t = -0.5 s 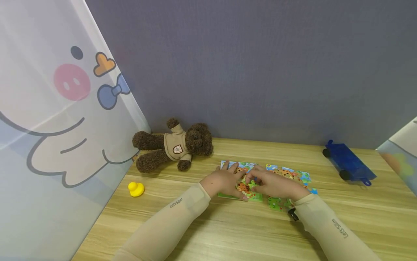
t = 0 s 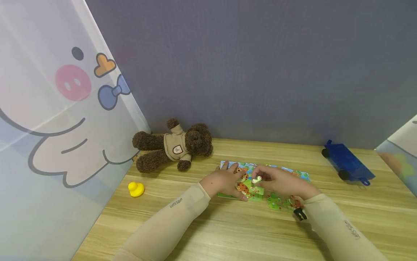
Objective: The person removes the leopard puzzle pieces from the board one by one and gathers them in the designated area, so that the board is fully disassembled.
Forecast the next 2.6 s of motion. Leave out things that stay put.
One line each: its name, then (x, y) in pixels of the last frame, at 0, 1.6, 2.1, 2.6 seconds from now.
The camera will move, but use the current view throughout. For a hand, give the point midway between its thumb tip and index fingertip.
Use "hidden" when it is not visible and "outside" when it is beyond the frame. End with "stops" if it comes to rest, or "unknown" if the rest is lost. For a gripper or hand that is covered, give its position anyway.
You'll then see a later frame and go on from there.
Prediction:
green leopard puzzle piece: (257, 180) (314, 200) (310, 202) hidden
right hand: (257, 186) (318, 207) (314, 206) unknown

